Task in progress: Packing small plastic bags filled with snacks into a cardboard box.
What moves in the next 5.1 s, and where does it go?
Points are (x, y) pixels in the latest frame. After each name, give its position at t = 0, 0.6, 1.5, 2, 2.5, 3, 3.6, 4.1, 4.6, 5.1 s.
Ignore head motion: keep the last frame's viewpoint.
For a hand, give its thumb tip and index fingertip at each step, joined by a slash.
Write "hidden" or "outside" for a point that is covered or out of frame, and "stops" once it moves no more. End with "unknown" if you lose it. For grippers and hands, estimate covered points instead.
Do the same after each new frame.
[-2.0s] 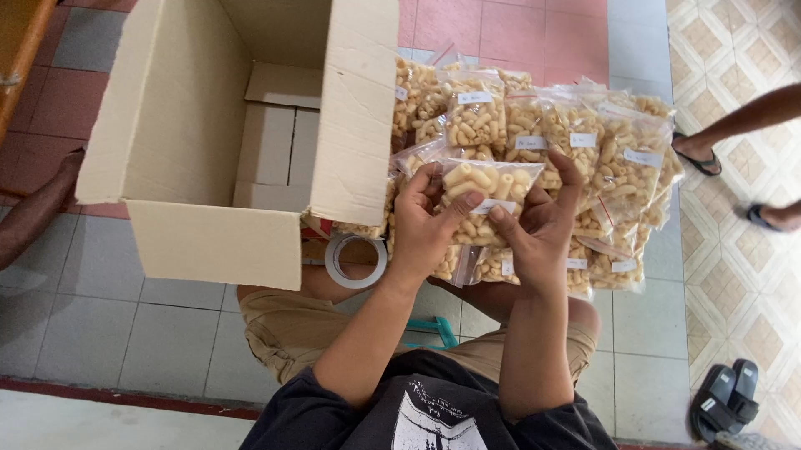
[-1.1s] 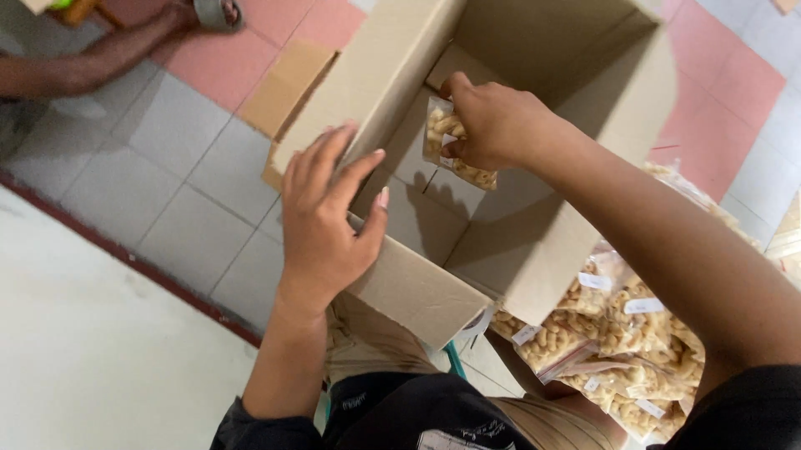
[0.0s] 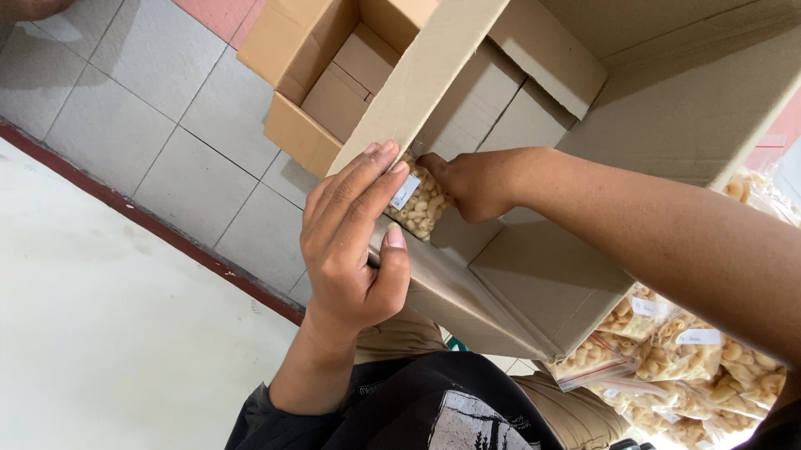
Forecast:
small labeled bag of macaroni snacks: (417, 200) (421, 202) (438, 206) stops
small labeled bag of macaroni snacks: hidden hidden (618, 354) (618, 354) (611, 343) (633, 371) (629, 357) (622, 354) stops
left hand: (391, 230)/(404, 168) (390, 227)/(407, 170) outside outside (657, 427)/(656, 419) outside outside outside outside outside
right hand: (466, 207)/(425, 165) (443, 203)/(417, 148) outside outside (672, 423)/(701, 417) outside outside outside outside outside

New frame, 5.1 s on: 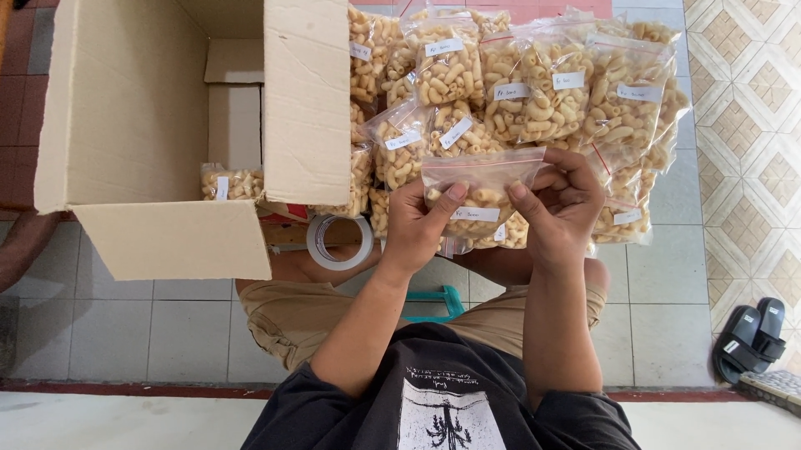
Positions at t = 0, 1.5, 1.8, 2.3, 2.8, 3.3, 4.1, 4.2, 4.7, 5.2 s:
small labeled bag of macaroni snacks: (481, 196) (470, 185) (470, 185) (468, 187) (464, 196) (475, 196) (470, 178) stops
left hand: (465, 188)/(467, 196) (465, 177)/(464, 173) (465, 182)/(464, 181) (463, 181)/(461, 182) (463, 183)/(432, 136) (475, 213)/(448, 170) (472, 191)/(450, 155) (468, 186)/(448, 151) (470, 193)/(442, 143) (474, 198)/(442, 145)
right hand: (514, 186)/(547, 160) (492, 183)/(519, 144) (495, 183)/(529, 144) (492, 195)/(500, 183) (459, 240)/(490, 167) (464, 219)/(511, 158) (474, 184)/(521, 138) (473, 184)/(524, 136) (505, 170)/(494, 160) (501, 177)/(491, 162)

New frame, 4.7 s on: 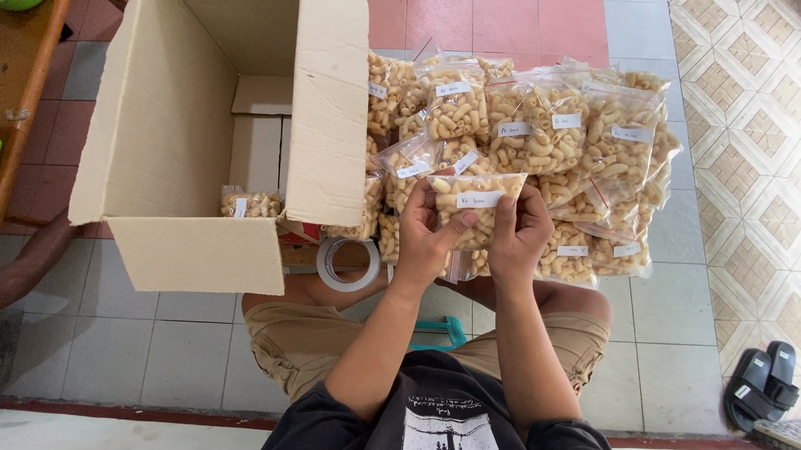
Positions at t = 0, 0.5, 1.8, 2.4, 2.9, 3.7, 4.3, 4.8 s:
left hand: (477, 217)/(452, 171) (481, 222)/(452, 173) (470, 215)/(449, 185) (473, 218)/(452, 185) (470, 216)/(451, 184) (465, 213)/(452, 184) (477, 222)/(466, 184) (473, 205)/(463, 192)
right hand: (510, 197)/(500, 188) (507, 203)/(497, 190) (495, 211)/(508, 184) (499, 217)/(512, 188) (491, 214)/(525, 179) (494, 209)/(529, 176) (506, 200)/(514, 185) (504, 209)/(525, 176)

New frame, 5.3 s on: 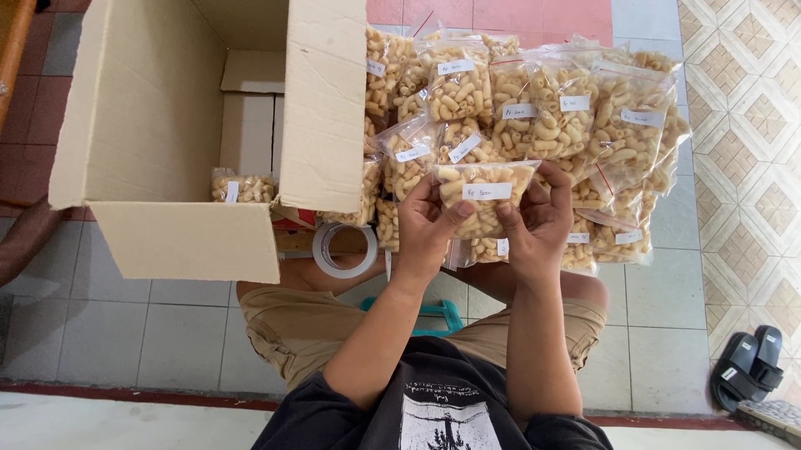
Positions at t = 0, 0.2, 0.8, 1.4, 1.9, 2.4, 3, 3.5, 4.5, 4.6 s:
small labeled bag of macaroni snacks: (484, 199) (481, 197) (461, 178) (387, 108) (263, 104) (256, 124) (263, 128) (269, 131) (267, 155) (262, 152)
large open cardboard box: (210, 111) (210, 111) (210, 111) (210, 111) (201, 132) (195, 145) (213, 123) stops
left hand: (474, 205)/(462, 175) (475, 198)/(459, 173) (430, 180)/(412, 153) (164, 137)/(143, 113) (189, 171)/(181, 182) (189, 194)/(175, 210) (151, 227)/(140, 215) (124, 237)/(135, 235) (145, 184)/(157, 153) (152, 197)/(159, 158)
right hand: (501, 201)/(538, 159) (499, 201)/(533, 160) (472, 181)/(512, 130) (322, 85)/(347, 5) (167, 76)/(164, 23) (181, 97)/(192, 65) (175, 106)/(193, 68) (189, 106)/(214, 81) (192, 148)/(179, 108) (189, 147)/(178, 107)

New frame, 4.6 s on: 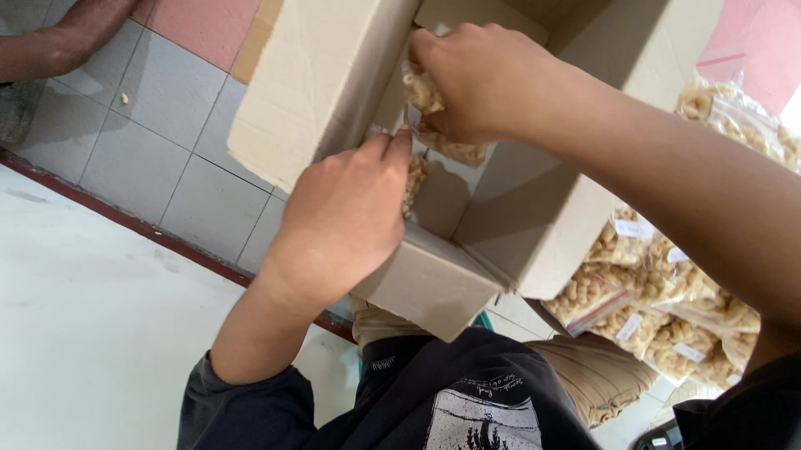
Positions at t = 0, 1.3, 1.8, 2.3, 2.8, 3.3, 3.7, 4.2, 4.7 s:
small labeled bag of macaroni snacks: (438, 115) (411, 124) (409, 123) (406, 118) (392, 99) stops
left hand: (383, 190)/(401, 140) (389, 203)/(399, 178) (384, 192)/(399, 169) (385, 191)/(393, 177) (489, 214)/(478, 135) (763, 431)/(769, 350) (673, 401)/(676, 359) (618, 370)/(632, 348) (665, 394)/(679, 376)
right hand: (425, 129)/(432, 68) (435, 116)/(403, 71) (440, 122)/(429, 83) (430, 122)/(440, 101) (520, 201)/(516, 132) outside (793, 405)/outside (618, 328)/(623, 318) (708, 349)/(705, 349)

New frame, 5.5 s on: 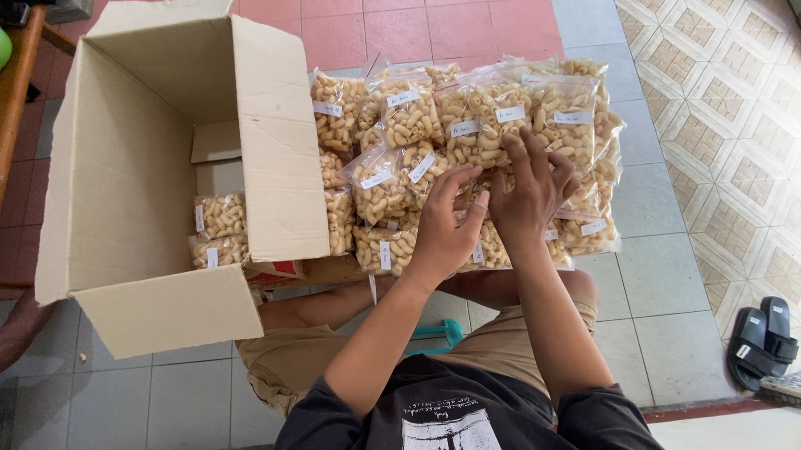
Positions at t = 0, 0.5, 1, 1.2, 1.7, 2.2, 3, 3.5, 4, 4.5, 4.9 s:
small labeled bag of macaroni snacks: (503, 121) (467, 141) (455, 206) (448, 220) (446, 237) (444, 228) (443, 231) (437, 230) (438, 219) stops
left hand: (484, 193)/(481, 167) (470, 184)/(436, 151) (450, 230)/(446, 201) (440, 230)/(440, 213) (426, 228)/(431, 224) (421, 226)/(420, 221) (420, 226)/(403, 193) (417, 222)/(415, 221) (432, 231)/(423, 214) (420, 220)/(414, 203) (427, 229)/(378, 175)
right hand: (499, 172)/(507, 141) (479, 198)/(479, 199) (490, 213)/(478, 187) (464, 206)/(464, 207) (441, 228)/(444, 213) (458, 217)/(458, 211) (452, 214)/(474, 182) (450, 214)/(474, 180) (457, 208)/(488, 174) (451, 204)/(486, 167) (424, 245)/(438, 219)

